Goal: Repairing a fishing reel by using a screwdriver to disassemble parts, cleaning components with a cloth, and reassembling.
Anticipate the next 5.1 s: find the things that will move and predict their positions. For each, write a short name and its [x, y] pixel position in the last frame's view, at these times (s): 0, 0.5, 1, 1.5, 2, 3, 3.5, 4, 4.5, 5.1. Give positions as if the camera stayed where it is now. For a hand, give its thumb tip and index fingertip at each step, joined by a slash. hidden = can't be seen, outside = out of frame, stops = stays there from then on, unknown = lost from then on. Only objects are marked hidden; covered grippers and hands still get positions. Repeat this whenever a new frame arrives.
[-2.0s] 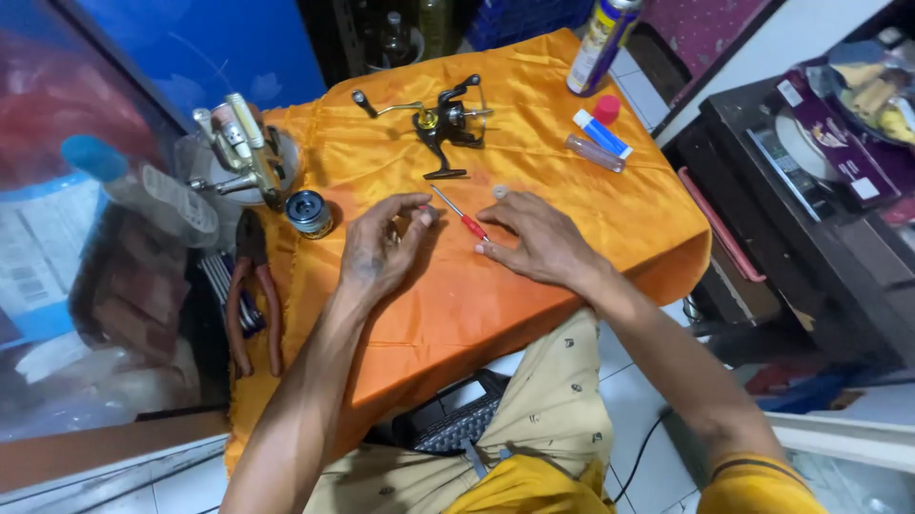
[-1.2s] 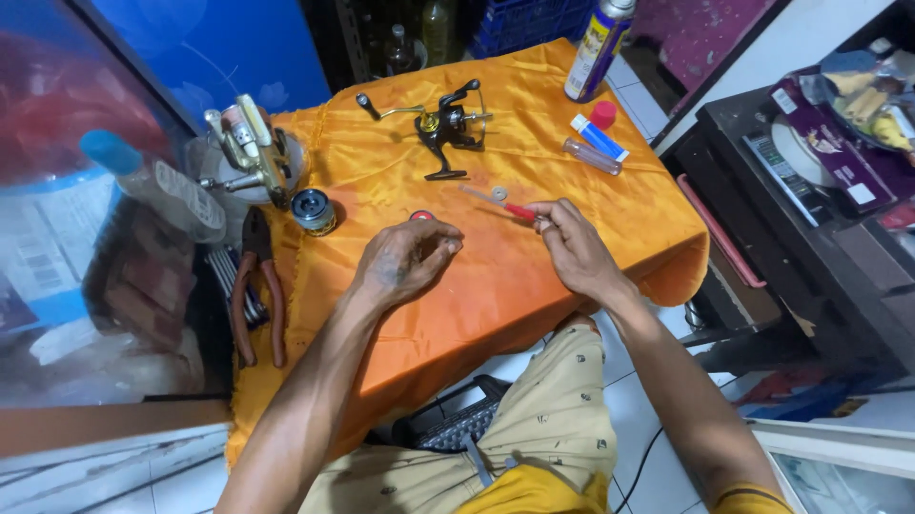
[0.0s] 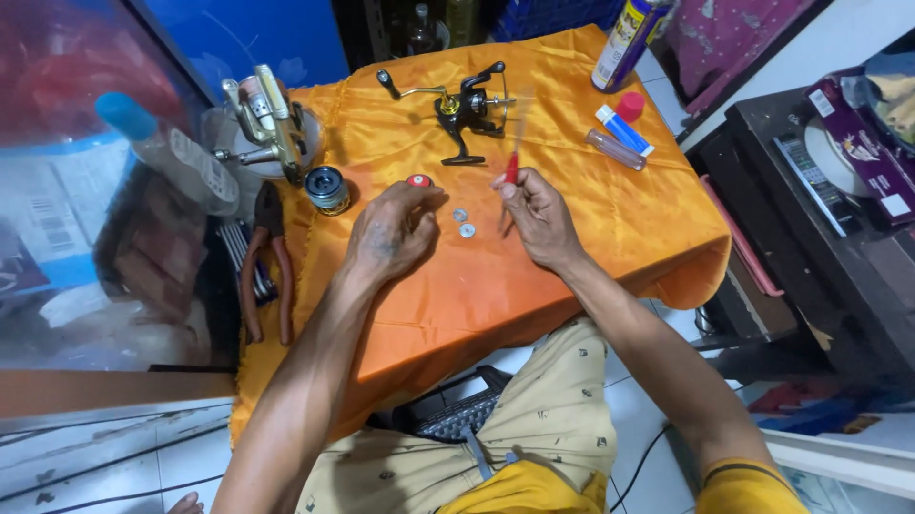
left hand: [433, 217]/[443, 197] [448, 220]/[457, 206] [454, 219]/[460, 208] stops
right hand: [503, 188]/[489, 184] [479, 196]/[479, 182] [483, 196]/[478, 182] [484, 192]/[483, 180] [479, 196]/[477, 184] [479, 191]/[479, 178] [482, 188]/[483, 177] [480, 192]/[482, 180] [482, 192]/[486, 181] [489, 196]/[490, 188]

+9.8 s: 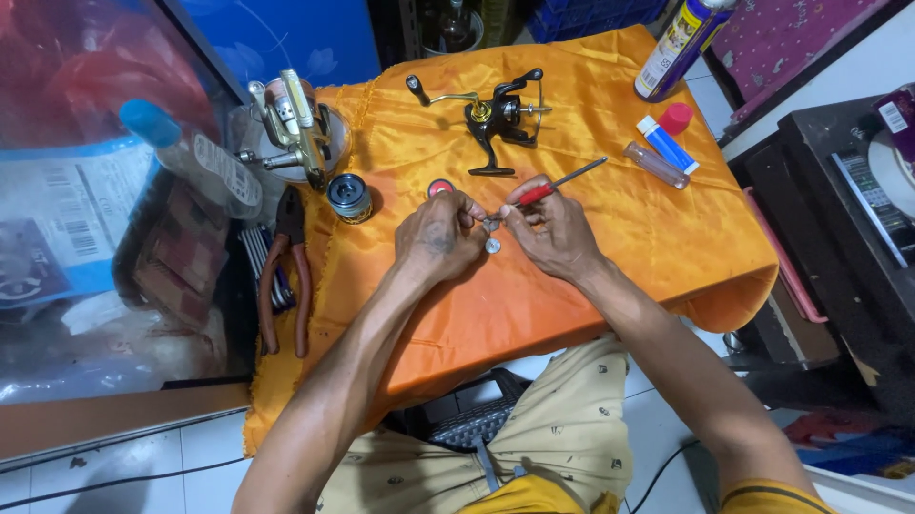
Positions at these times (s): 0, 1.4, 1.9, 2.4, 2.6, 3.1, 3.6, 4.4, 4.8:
red-handled screwdriver: [550, 186] [533, 137] [528, 143] stops
small metal washer: [492, 224] [446, 165] [453, 169] stops
left hand: [482, 234]/[478, 223] [448, 171]/[443, 148] [461, 180]/[449, 157] [459, 182]/[450, 160] stops
right hand: [507, 211]/[509, 199] [471, 152]/[481, 140] [467, 164]/[481, 153] [473, 158]/[484, 151] [471, 158]/[484, 150] [465, 165]/[478, 156] [469, 163]/[482, 155] [466, 163]/[482, 151] [472, 159]/[486, 148]

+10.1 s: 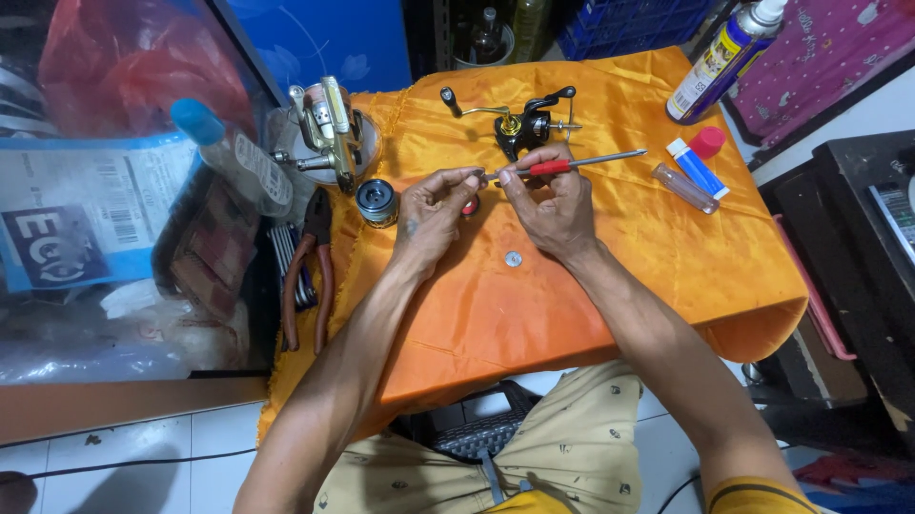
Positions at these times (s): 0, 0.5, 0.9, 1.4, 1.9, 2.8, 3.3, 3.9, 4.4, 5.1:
left hand: [475, 182]/[476, 169] [490, 191]/[484, 164] [492, 194]/[485, 164] [493, 195]/[484, 168] [492, 197]/[485, 170] [490, 197]/[483, 170] [479, 189]/[477, 167] stops

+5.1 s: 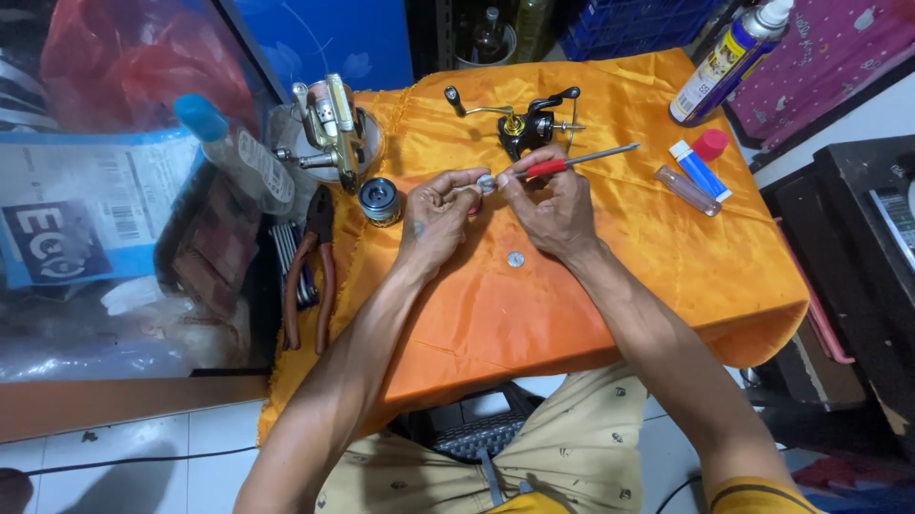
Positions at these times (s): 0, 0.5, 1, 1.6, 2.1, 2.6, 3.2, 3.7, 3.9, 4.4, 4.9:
red-handled screwdriver: [566, 163] [568, 163] [580, 160] [581, 162] [584, 162] [583, 161] [585, 161] [591, 164] [590, 163] [573, 163] [565, 169]
small metal washer: [486, 184] [485, 185] [482, 188] hidden hidden [507, 228] stops
small metal washer: [516, 260] [516, 260] [516, 260] [516, 260] [514, 259] [507, 256] [504, 224] [496, 201] [499, 207] [477, 180] [482, 184]
left hand: [478, 192]/[485, 174] [485, 196]/[487, 170] [483, 192]/[490, 169] [507, 239]/[522, 229] [520, 265]/[526, 256] [512, 266]/[507, 250] [511, 233]/[521, 209] [490, 209]/[486, 197] [498, 209]/[492, 202] [474, 187]/[475, 164] [484, 193]/[478, 168]
right hand: [504, 176]/[520, 170] [506, 172]/[520, 166] [520, 163]/[535, 158] [518, 164]/[532, 158] [520, 161]/[534, 153] [520, 160]/[536, 152] [523, 159]/[537, 151] [526, 162]/[542, 154] [528, 160]/[544, 153] [512, 173]/[525, 167] [506, 178]/[520, 172]

